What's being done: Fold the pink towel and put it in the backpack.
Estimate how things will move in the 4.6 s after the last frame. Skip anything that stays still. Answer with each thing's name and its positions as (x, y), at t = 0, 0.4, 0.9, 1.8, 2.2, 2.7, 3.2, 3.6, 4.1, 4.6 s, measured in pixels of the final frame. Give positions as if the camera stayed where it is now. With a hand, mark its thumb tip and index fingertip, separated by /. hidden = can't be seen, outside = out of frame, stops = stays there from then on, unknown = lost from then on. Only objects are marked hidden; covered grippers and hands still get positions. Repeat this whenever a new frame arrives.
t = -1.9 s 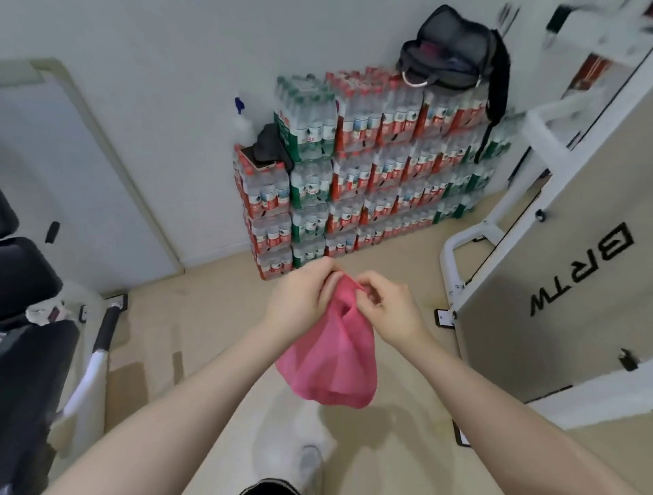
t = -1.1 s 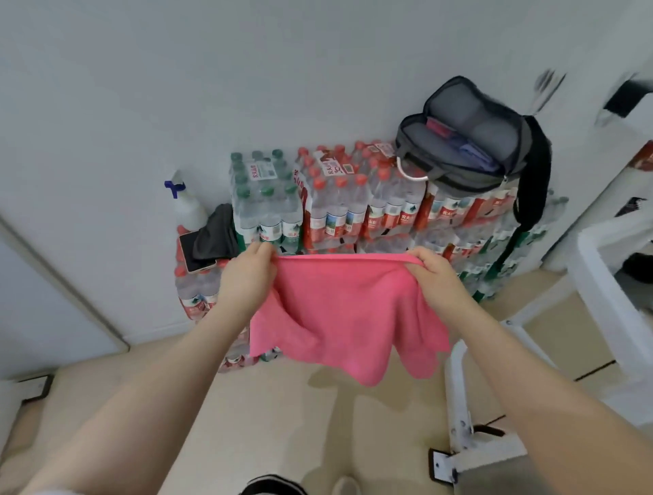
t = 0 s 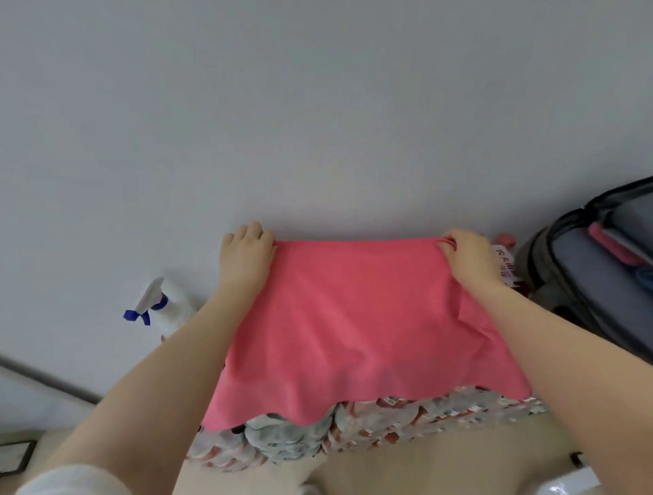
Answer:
pink towel: (362, 322) (383, 324) (374, 311) (391, 334) (340, 339) (335, 325) (299, 319) (354, 324) (393, 300) (396, 323)
left hand: (264, 261)/(259, 256) (345, 272)/(346, 268) (494, 293)/(477, 266) (246, 320)/(241, 312) (225, 340)/(235, 364) (205, 340)/(203, 343) (106, 318)/(110, 327) (246, 292)/(252, 309) (483, 319)/(491, 328) (499, 372)/(497, 386)
right hand: (440, 240)/(442, 242) (449, 274)/(457, 266) (490, 224)/(477, 229) (279, 275)/(277, 279) (222, 298)/(218, 311) (228, 266)/(228, 266) (174, 209)/(167, 213) (271, 213)/(260, 212) (443, 218)/(430, 212) (455, 263)/(452, 265)

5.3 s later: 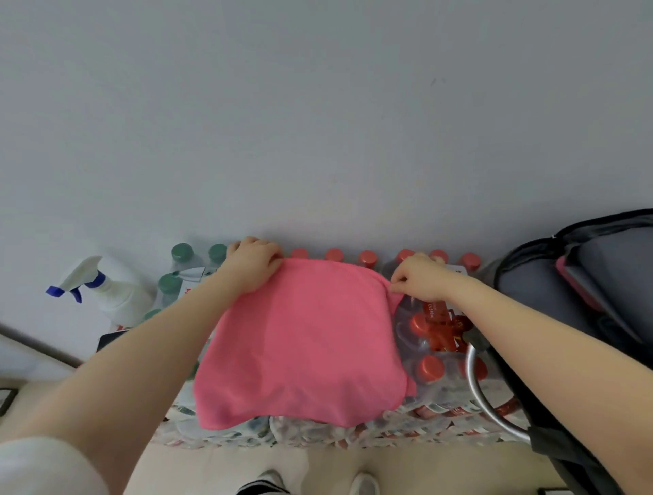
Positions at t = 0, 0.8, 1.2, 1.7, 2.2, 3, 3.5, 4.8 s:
pink towel: (304, 342) (296, 360) (306, 396) outside (299, 432) (284, 327) (289, 324) (283, 347)
left hand: (280, 256)/(281, 255) (219, 284)/(229, 287) (224, 327)/(185, 337) (163, 456)/(159, 447) (161, 338)/(152, 319) (206, 241)/(207, 219) (240, 291)/(224, 258) (190, 392)/(181, 386)
right hand: (387, 284)/(403, 299) (380, 290)/(377, 290) (428, 331)/(425, 334) (476, 434)/(466, 419) (413, 332)/(406, 314) (352, 243)/(356, 228) (350, 293)/(362, 264) (392, 370)/(396, 386)

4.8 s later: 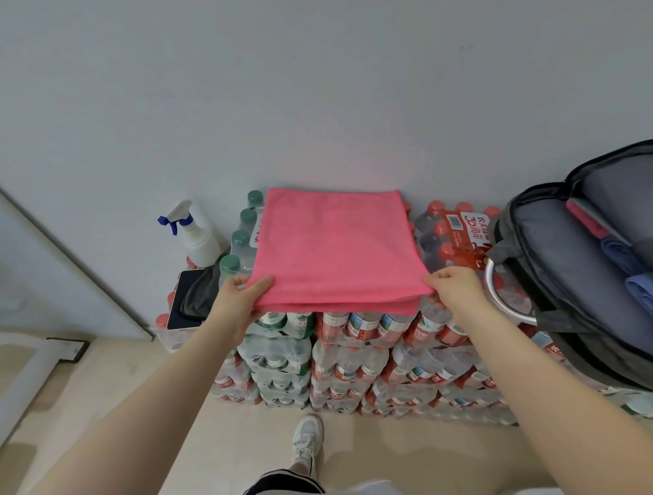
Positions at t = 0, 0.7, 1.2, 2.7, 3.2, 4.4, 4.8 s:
pink towel: (339, 250) (335, 256) (348, 271) (344, 238) (342, 234) (338, 243) (351, 244)
left hand: (272, 275)/(261, 278) (264, 289)/(270, 291) (260, 307)/(274, 300) (280, 196)/(275, 211) (279, 213)/(265, 212) (307, 215)/(299, 199) (349, 222)/(342, 196)
right hand: (423, 276)/(426, 283) (402, 294)/(402, 290) (440, 290)/(449, 290) (412, 207)/(410, 216) (417, 222)/(424, 222) (359, 218)/(362, 201) (401, 224)/(416, 231)

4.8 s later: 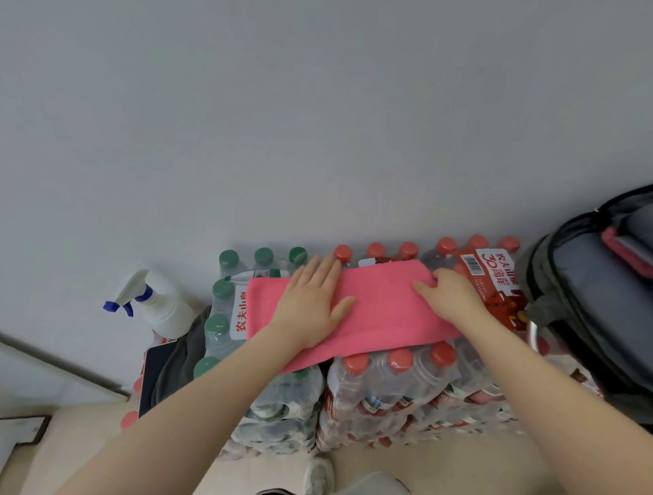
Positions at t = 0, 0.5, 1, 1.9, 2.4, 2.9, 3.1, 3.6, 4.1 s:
pink towel: (357, 311) (412, 303) (375, 308) (362, 312) (415, 309) (407, 298) (415, 300) (405, 296) (438, 279)
left hand: (354, 293)/(338, 254) (465, 332)/(432, 267) (340, 282)/(328, 256) (341, 294)/(339, 302) (420, 273)/(413, 277) (435, 335)/(413, 267) (440, 338)/(417, 257) (391, 341)/(408, 273) (431, 281)/(436, 244)
right hand: (413, 279)/(429, 281) (472, 256)/(485, 271) (390, 281)/(393, 272) (382, 299)/(380, 261) (427, 262)/(408, 269) (416, 306)/(419, 259) (427, 307)/(422, 269) (410, 349)/(408, 293) (466, 264)/(473, 249)

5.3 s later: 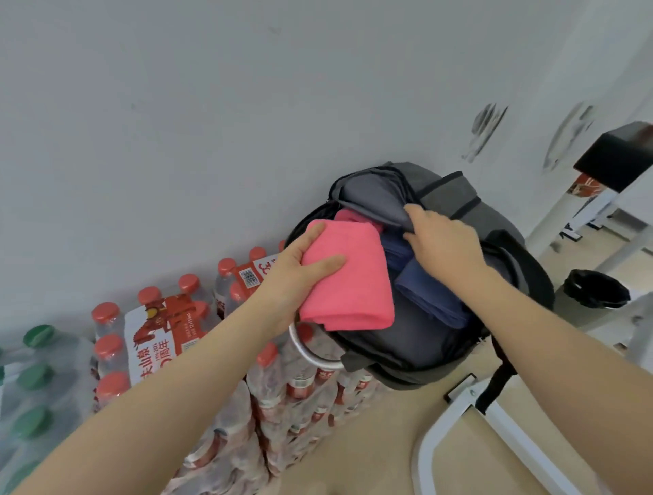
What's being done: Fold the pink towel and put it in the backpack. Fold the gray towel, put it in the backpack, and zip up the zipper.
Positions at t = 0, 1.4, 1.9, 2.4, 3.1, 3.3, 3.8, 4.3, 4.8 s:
pink towel: (349, 276) (367, 258) stops
left hand: (345, 256)/(325, 221) (349, 294)/(333, 264) (126, 456)/(119, 440) unknown
right hand: (406, 234)/(412, 207) (379, 256)/(390, 220) (175, 434)/(156, 427) unknown

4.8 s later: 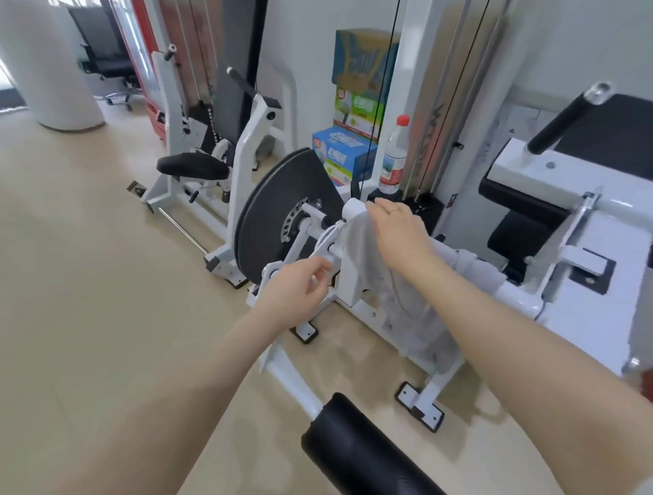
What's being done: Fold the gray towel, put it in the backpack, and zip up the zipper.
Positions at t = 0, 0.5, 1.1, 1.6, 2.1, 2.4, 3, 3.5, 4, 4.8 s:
gray towel: (418, 286) (423, 273) (293, 335) outside outside outside outside outside outside outside
left hand: (324, 272)/(332, 264) (303, 249)/(312, 225) (243, 348)/(244, 357) outside outside outside outside outside outside outside
right hand: (386, 225)/(371, 197) (357, 230)/(359, 233) (239, 359)/(265, 375) outside outside outside outside outside outside outside

